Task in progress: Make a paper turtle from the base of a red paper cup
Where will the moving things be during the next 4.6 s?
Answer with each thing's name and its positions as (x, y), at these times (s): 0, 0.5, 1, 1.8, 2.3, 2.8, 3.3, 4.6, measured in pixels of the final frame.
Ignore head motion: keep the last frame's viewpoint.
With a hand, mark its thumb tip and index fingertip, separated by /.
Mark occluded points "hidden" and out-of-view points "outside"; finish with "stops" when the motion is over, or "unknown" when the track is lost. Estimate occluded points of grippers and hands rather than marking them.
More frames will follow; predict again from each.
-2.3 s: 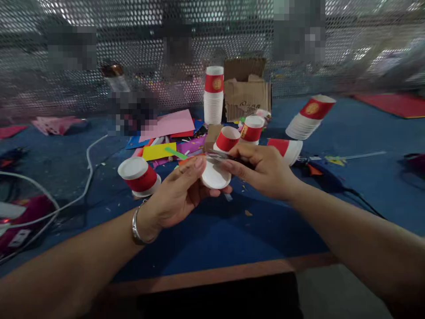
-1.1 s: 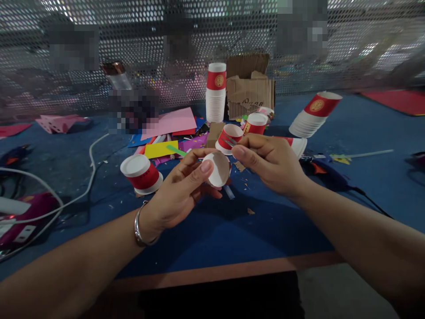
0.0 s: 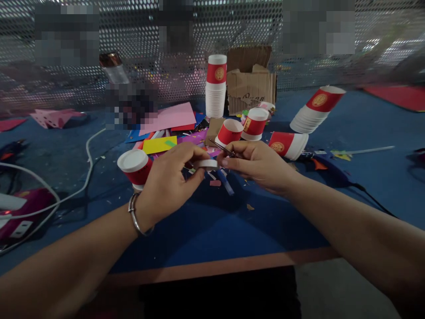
small metal scissors: (224, 151) (236, 143) (237, 137) (244, 133) (241, 132) (247, 132) (214, 157) (211, 159)
red and white paper cup: (137, 169) (152, 147) (172, 120) (215, 143) (209, 138) (209, 135) (205, 131) (202, 130)
left hand: (207, 166)/(209, 162) (180, 161)/(180, 149) (185, 142)/(166, 106) (212, 157)/(213, 153) (213, 160)/(202, 128) (205, 149)/(194, 134) (214, 155)/(187, 130) (216, 156)/(183, 141)
right hand: (211, 166)/(224, 164) (217, 152)/(228, 155) (220, 145)/(229, 151) (227, 141)/(236, 145) (224, 142)/(232, 143) (226, 137)/(238, 142) (212, 152)/(217, 174) (210, 152)/(213, 176)

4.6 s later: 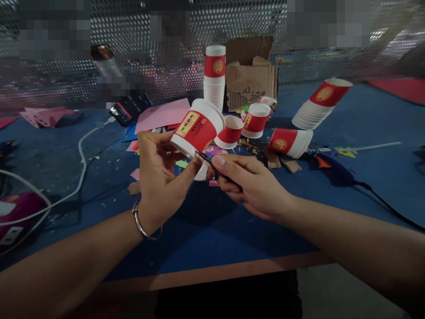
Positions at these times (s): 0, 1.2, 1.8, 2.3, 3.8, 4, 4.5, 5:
small metal scissors: (209, 160) (217, 167) hidden hidden hidden hidden hidden hidden
red and white paper cup: (198, 129) (216, 134) (218, 131) (220, 132) (220, 129) (219, 127) (218, 127) (222, 128)
left hand: (214, 157)/(178, 141) (222, 164)/(193, 144) (221, 170)/(197, 145) (220, 177)/(202, 141) (207, 149)/(203, 141) (211, 155)/(200, 138) (218, 166)/(203, 135) (224, 173)/(205, 130)
right hand: (207, 154)/(211, 178) (206, 151)/(219, 175) (210, 151)/(225, 181) (211, 151)/(223, 181) (211, 150)/(226, 181) (214, 154)/(236, 184) (215, 157)/(236, 187) (213, 153)/(231, 184)

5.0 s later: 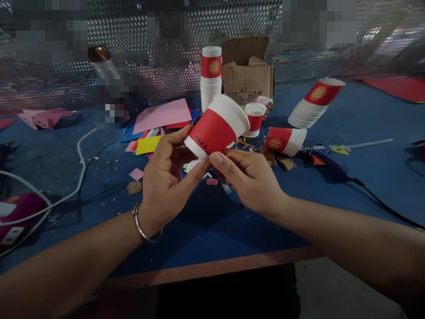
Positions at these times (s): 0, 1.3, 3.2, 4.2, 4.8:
left hand: (219, 171)/(200, 129) (206, 156)/(199, 136) unknown

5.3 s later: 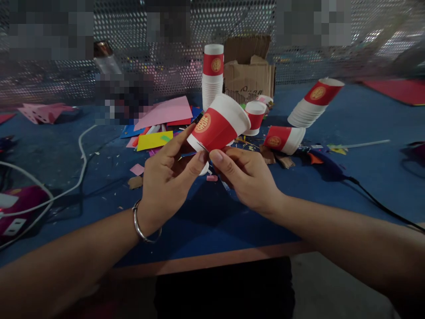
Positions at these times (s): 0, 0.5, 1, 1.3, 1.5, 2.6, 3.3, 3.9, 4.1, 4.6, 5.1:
small metal scissors: hidden hidden (207, 147) hidden hidden hidden (232, 122) (254, 137) (267, 142) (271, 138) (259, 121)
red and white paper cup: (219, 125) (219, 126) (215, 122) (221, 125) (220, 122) (218, 122) (301, 158) (301, 158) (269, 162) (271, 160) (243, 134)
white paper cup base: hidden hidden hidden hidden hidden hidden (193, 143) (180, 136) stops
left hand: (213, 153)/(207, 128) (210, 149)/(204, 129) (213, 150)/(200, 125) (221, 163)/(201, 128) (214, 151)/(199, 125) (215, 156)/(201, 128) (207, 154)/(196, 131) (189, 141)/(180, 128) stops
right hand: (207, 149)/(228, 178) (206, 150)/(225, 177) (205, 148)/(226, 174) (208, 147)/(224, 175) (206, 149)/(226, 175) (207, 149)/(226, 174) (232, 122)/(247, 153) (243, 144)/(259, 147) (252, 149)/(270, 150) (265, 148)/(278, 147) (249, 132)/(253, 127)

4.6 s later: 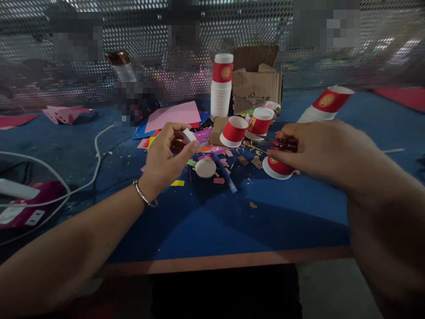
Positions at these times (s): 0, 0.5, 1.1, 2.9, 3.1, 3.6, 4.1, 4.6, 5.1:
small metal scissors: (279, 143) (268, 126) (245, 117) hidden (267, 126) (243, 162) (245, 160) (244, 149) (239, 155)
red and white paper cup: (280, 164) (253, 138) (231, 131) (332, 96) stops
white paper cup base: (190, 136) (191, 137) (192, 137) (192, 138) (194, 140) (189, 142) (195, 143) (208, 148) (222, 165)
bottomless red paper cup: (234, 131) (234, 131) (230, 143) hidden hidden hidden hidden hidden hidden
left hand: (198, 143)/(190, 131) (199, 143)/(191, 131) (199, 143)/(191, 130) (196, 140)/(193, 129) (193, 142)/(195, 132) (187, 142)/(187, 134) (187, 138)/(200, 130) (204, 139)/(214, 145) (219, 150)/(230, 165)
right hand: (273, 153)/(286, 151) (258, 136)/(261, 131) (237, 127)/(240, 122) (327, 78)/(335, 73) (260, 135)/(261, 128) (244, 167)/(243, 160) (243, 165)/(245, 158) (232, 154)/(237, 151) (228, 163)/(237, 161)

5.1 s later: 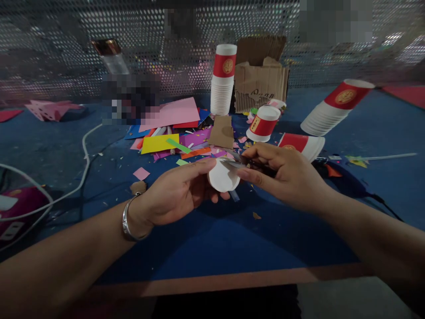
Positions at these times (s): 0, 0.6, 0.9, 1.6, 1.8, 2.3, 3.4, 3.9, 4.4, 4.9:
small metal scissors: (243, 162) (243, 166) (247, 165) (238, 174) (238, 173) (237, 175) (241, 171) (247, 168) (250, 176) (254, 178)
white paper cup base: (224, 175) (227, 180) (230, 182) (219, 159) (219, 160) (217, 159) (221, 165) (214, 164) (222, 183) (231, 205)
left hand: (220, 157)/(233, 175) (224, 162)/(240, 182) (229, 167)/(246, 176) (223, 178)/(227, 146) (225, 178)/(226, 146) (225, 177)/(225, 143) (224, 181)/(240, 154) (221, 175)/(231, 155) unknown
right hand: (231, 172)/(240, 168) (238, 172)/(249, 182) (237, 167)/(252, 182) (232, 180)/(251, 191) (233, 180)/(252, 191) (233, 181)/(253, 192) (236, 179)/(258, 192) (239, 180)/(259, 187) (233, 185)/(244, 187) (230, 196)/(244, 195)

